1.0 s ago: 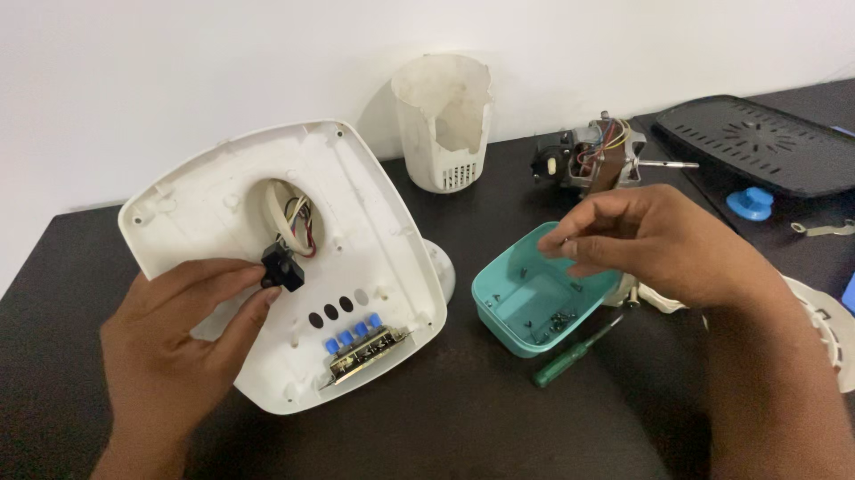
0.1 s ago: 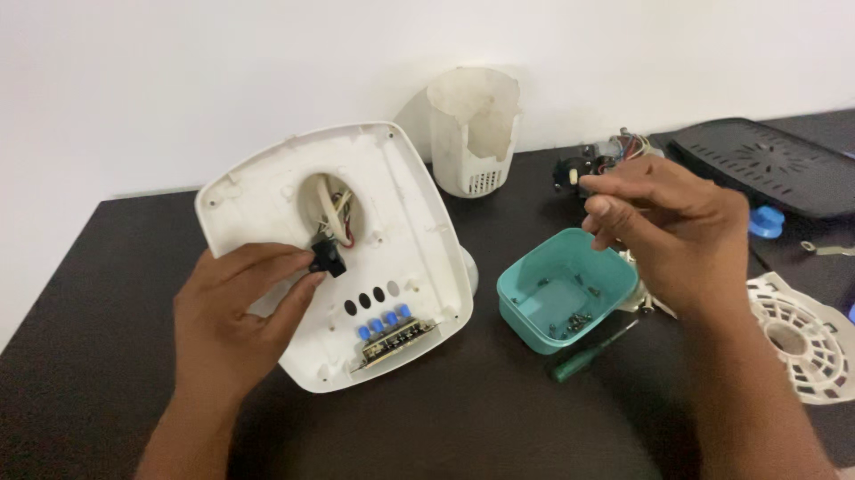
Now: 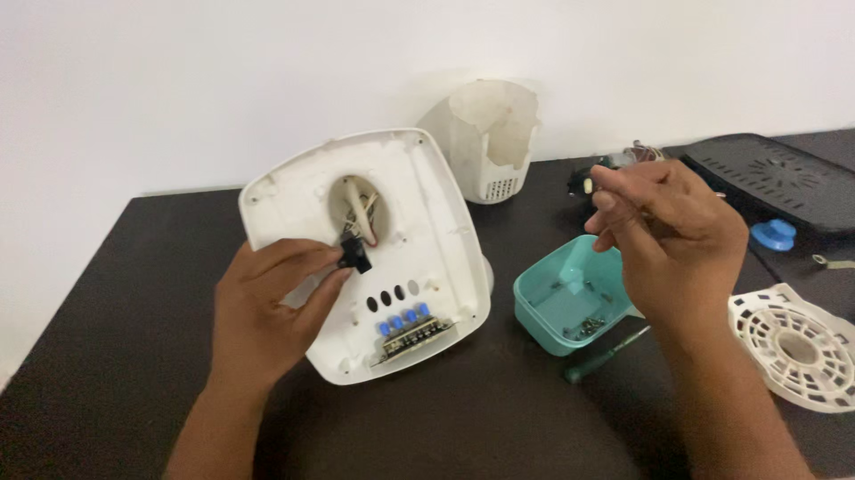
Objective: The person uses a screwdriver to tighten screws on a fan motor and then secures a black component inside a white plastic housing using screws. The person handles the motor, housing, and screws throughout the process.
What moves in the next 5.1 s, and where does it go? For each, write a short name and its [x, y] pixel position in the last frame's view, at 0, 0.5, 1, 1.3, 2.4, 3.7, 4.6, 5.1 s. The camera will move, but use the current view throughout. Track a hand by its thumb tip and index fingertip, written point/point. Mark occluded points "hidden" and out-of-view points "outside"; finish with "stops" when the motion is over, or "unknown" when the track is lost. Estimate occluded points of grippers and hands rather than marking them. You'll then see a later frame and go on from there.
small metal screw: [594, 191] [461, 232] [334, 273] [334, 269] [342, 264] [331, 266] stops
left hand: [345, 275]/[335, 256] [343, 281]/[336, 265] [345, 284]/[337, 266] [345, 280]/[337, 263] [342, 282]/[337, 264] [310, 276]/[329, 251] stops
right hand: [595, 188]/[592, 177] [334, 271]/[333, 255] [342, 276]/[341, 268] [344, 272]/[345, 260] [351, 273]/[351, 259] [340, 282]/[345, 268] [335, 281]/[341, 278] [346, 282]/[348, 271]

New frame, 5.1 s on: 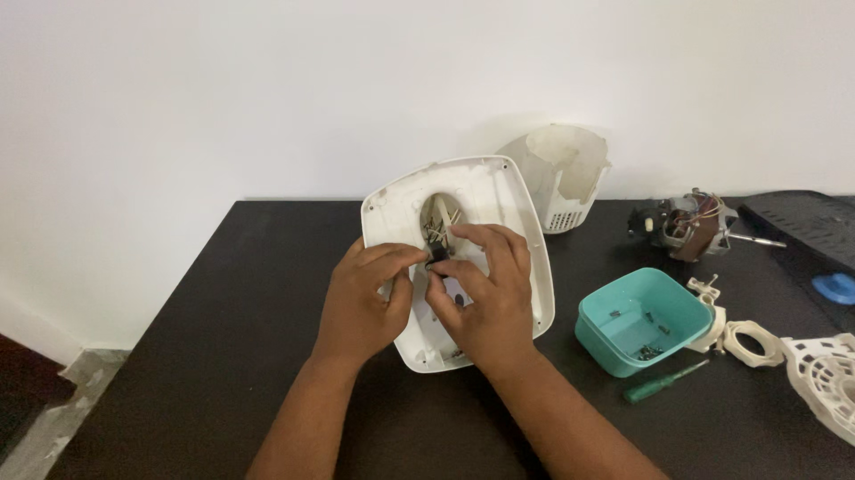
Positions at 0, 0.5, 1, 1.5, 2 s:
green-handled screwdriver: [664, 383] [664, 383] [664, 383] [657, 409] [621, 475]
left hand: [403, 275]/[421, 258] [414, 280]/[424, 259] [432, 274]/[426, 256] [426, 273]/[424, 256] [421, 279]/[413, 264]
right hand: [435, 278]/[441, 268] [468, 269]/[470, 262] [652, 394]/[670, 413] [616, 416]/[641, 436] outside/[632, 466]

